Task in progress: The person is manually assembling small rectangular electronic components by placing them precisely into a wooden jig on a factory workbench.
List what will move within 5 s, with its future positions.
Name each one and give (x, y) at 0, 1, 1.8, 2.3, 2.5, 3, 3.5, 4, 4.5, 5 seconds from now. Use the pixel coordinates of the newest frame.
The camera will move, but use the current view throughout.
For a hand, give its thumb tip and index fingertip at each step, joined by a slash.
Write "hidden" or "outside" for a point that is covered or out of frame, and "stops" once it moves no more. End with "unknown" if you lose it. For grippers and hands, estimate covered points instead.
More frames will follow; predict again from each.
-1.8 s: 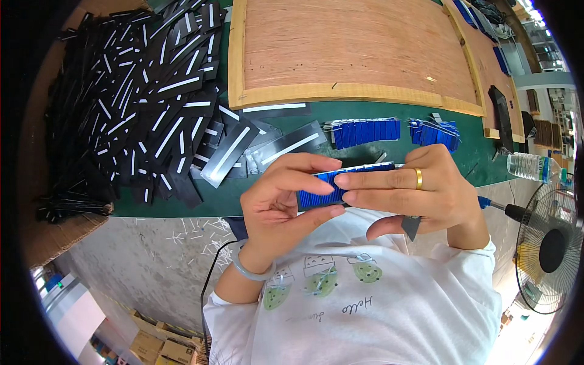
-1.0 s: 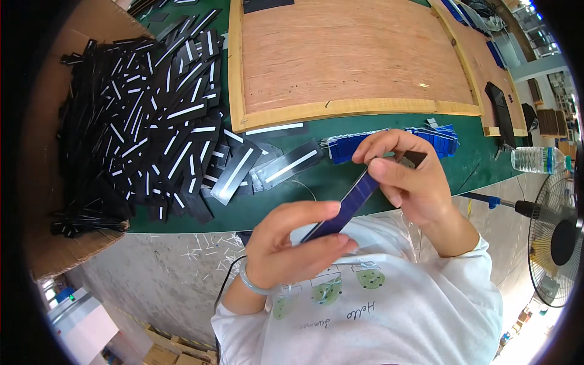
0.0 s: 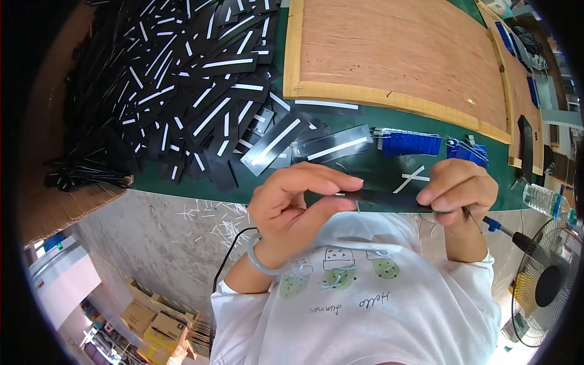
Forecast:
black backing card with blue solar cells: (391, 201) (409, 231) outside outside outside outside outside stops
small dark blade tool: (466, 213) hidden outside outside outside outside hidden hidden hidden (398, 224)
black backing card with adhesive strip: (276, 142) (276, 142) (288, 131) (280, 131) (279, 133) (266, 163) (333, 200) (364, 222) (340, 183) (352, 211)
white adhesive liner strip: (276, 142) (276, 142) (291, 131) (281, 133) (280, 135) (271, 164) (331, 196) (359, 216) (393, 201) (376, 239)
left hand: (349, 200)/(336, 178) (365, 220)/(360, 206) (280, 164)/(278, 146) (273, 160)/(269, 143) (265, 158)/(259, 140) (254, 181)/(243, 162) (349, 212)/(289, 158) (368, 223)/(315, 168) (340, 201)/(297, 152) (351, 220)/(330, 170)
right hand: (427, 224)/(432, 206) (421, 272)/(417, 227) outside outside outside outside (343, 166)/(331, 156) (362, 216)/(367, 201) (394, 246)/(403, 215) (372, 225)/(368, 205)

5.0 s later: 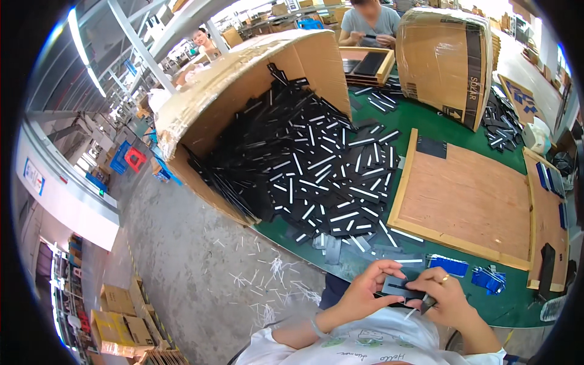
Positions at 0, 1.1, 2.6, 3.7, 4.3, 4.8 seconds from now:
small dark blade tool: (427, 304) (440, 287) (459, 285) (459, 297) (456, 295) (461, 292)
black backing card with adhesive strip: (402, 288) (405, 285) (391, 251) (424, 267) (427, 264) (422, 270)
blue solar cell strip: (448, 266) (448, 266) (446, 266) (428, 280) (428, 276) (431, 275)
white adhesive liner strip: (411, 313) hidden (414, 297) stops
left hand: (399, 299)/(398, 264) (396, 297)/(401, 268) (379, 259)/(372, 239) (417, 288)/(410, 245) (420, 288)/(416, 247) (418, 288)/(410, 242)
right hand: (411, 305)/(413, 286) (422, 300)/(422, 280) (446, 279)/(452, 266) (434, 296)/(443, 276) (435, 289)/(443, 271) (435, 289)/(456, 253)

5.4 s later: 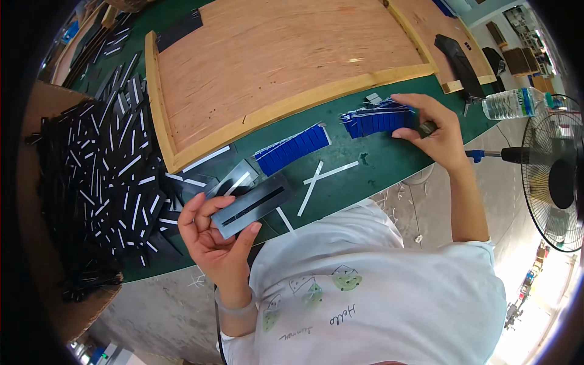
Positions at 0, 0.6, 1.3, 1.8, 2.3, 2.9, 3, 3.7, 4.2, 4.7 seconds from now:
small dark blade tool: (426, 129) (338, 161) (343, 152) (326, 207) (321, 217) (322, 219) (324, 220) (323, 224) (324, 215) (332, 242)
black backing card with adhesive strip: (253, 206) (226, 216) (208, 209) (218, 227) (212, 230) (217, 228) (216, 227) (228, 239) (229, 234) (233, 234)
blue solar cell strip: (292, 150) (288, 154) (284, 153) (255, 210) (249, 217) (250, 216) (249, 217) (258, 222) stops
left hand: (259, 225)/(199, 194) (240, 234)/(211, 213) (225, 222)/(193, 204) (271, 218)/(201, 185) (274, 222)/(199, 188) (272, 220)/(198, 191) (274, 221)/(199, 192) (282, 230)/(202, 187) (280, 229)/(200, 188) (281, 236)/(250, 218)
right hand: (398, 133)/(398, 100) (316, 159)/(309, 145) (308, 160)/(301, 137) (291, 218)/(269, 187) (285, 217)/(266, 191) (286, 213)/(265, 191) (294, 212)/(263, 193) (287, 239)/(257, 197) (290, 229)/(263, 190) (306, 241)/(274, 222)

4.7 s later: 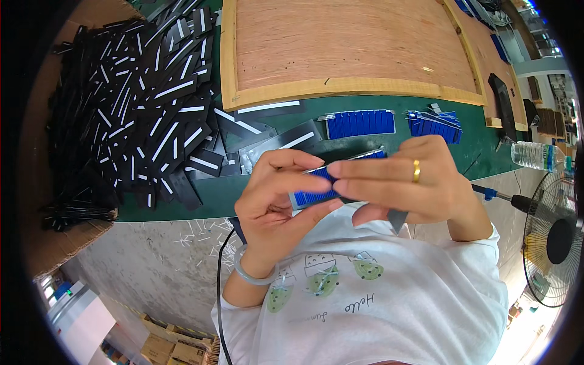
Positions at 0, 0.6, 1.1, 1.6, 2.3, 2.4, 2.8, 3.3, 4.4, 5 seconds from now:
small dark blade tool: (397, 219) (419, 152) (426, 162) (335, 30) outside outside outside hidden (405, 146) (405, 193)
black backing card with adhesive strip: (334, 180) (347, 200) (333, 174) (386, 172) outside outside outside outside stops
black backing card with adhesive strip: (292, 142) (292, 142) (292, 142) (275, 139) (256, 136) (260, 137) (226, 142) (260, 154) (246, 167) (300, 179)
blue solar cell strip: (334, 180) (349, 200) (333, 176) (384, 172) hidden hidden hidden hidden hidden hidden
blue solar cell strip: (360, 124) (360, 124) (360, 124) (360, 124) (360, 124) (360, 124) (360, 124) hidden (360, 126) (319, 188)
white adhesive liner strip: (296, 141) (296, 141) (296, 141) hidden hidden hidden (227, 138) (270, 153) (352, 171) (352, 171)
left hand: (336, 205)/(321, 176) (340, 231)/(337, 209) (283, 185)/(250, 168) (334, 214)/(314, 135) (261, 153)/(259, 141) (254, 149)/(250, 138) (212, 148)/(201, 151) (252, 148)/(238, 152) (228, 178)/(202, 143) (335, 201)/(269, 145)
right hand: (364, 215)/(349, 185) (370, 155)/(367, 142) (395, 154)/(369, 159) (372, 222)/(356, 144) outside outside outside (263, 105)/(255, 91) (379, 135)/(381, 121) (352, 202)/(347, 166)

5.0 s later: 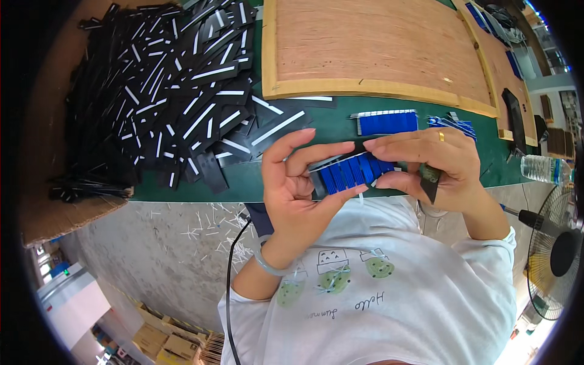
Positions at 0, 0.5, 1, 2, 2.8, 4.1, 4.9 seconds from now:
small dark blade tool: (430, 182) (427, 185) (428, 182) (446, 188) (419, 142) (426, 142) (494, 153)
black backing card with adhesive strip: (334, 166) (334, 164) (336, 162) (342, 169) (324, 161) (296, 145) (318, 150)
blue solar cell strip: (356, 172) (355, 168) (358, 165) (385, 164) (471, 133) hidden hidden
blue solar cell strip: (388, 123) (388, 123) (388, 123) (388, 123) (384, 125) (386, 126) (454, 128)
left hand: (364, 190)/(311, 130) (362, 189)/(310, 130) (360, 185)/(311, 129) (358, 189)/(303, 129) (318, 191)/(305, 160) (296, 165)/(255, 131) (315, 174)/(268, 132)
right hand: (381, 190)/(381, 154) (383, 185)/(381, 152) (387, 183)/(383, 148) (404, 187)/(407, 141) (400, 140)/(399, 119) (402, 139)/(401, 113) (463, 143)/(472, 120)

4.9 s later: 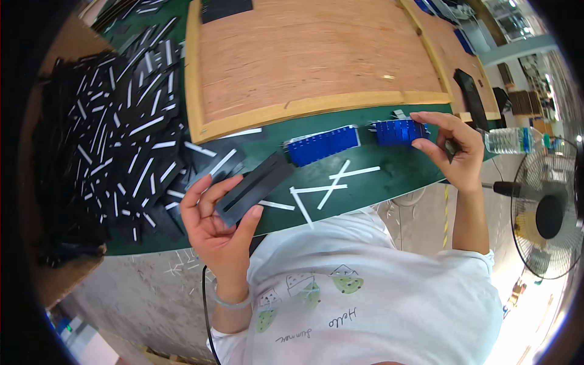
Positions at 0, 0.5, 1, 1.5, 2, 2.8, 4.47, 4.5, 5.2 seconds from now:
small dark blade tool: (451, 148) (425, 149) (361, 161) (387, 193) (368, 212) (368, 214) (376, 159) (379, 159) hidden
black backing card with adhesive strip: (255, 188) (250, 196) (238, 198) (272, 198) (288, 203) (302, 209) (302, 201) (300, 197) (286, 200)
blue solar cell strip: (323, 146) (323, 146) (320, 148) (308, 186) (299, 201) (302, 208) (303, 201) (302, 198) (289, 199)
left hand: (258, 210)/(205, 177) (256, 216)/(202, 187) (242, 215)/(197, 192) (279, 211)/(231, 173) (308, 218)/(251, 164) (313, 224)/(252, 165) (292, 228)/(240, 218) (279, 215)/(215, 208) (253, 219)/(221, 182)
right hand: (414, 143)/(420, 118) (395, 148)/(399, 123) (339, 155)/(338, 145) (335, 200)/(333, 160) (325, 217)/(312, 182) (320, 225)/(307, 167) (358, 153)/(331, 171) (365, 153)/(337, 169) (371, 176)/(313, 162)

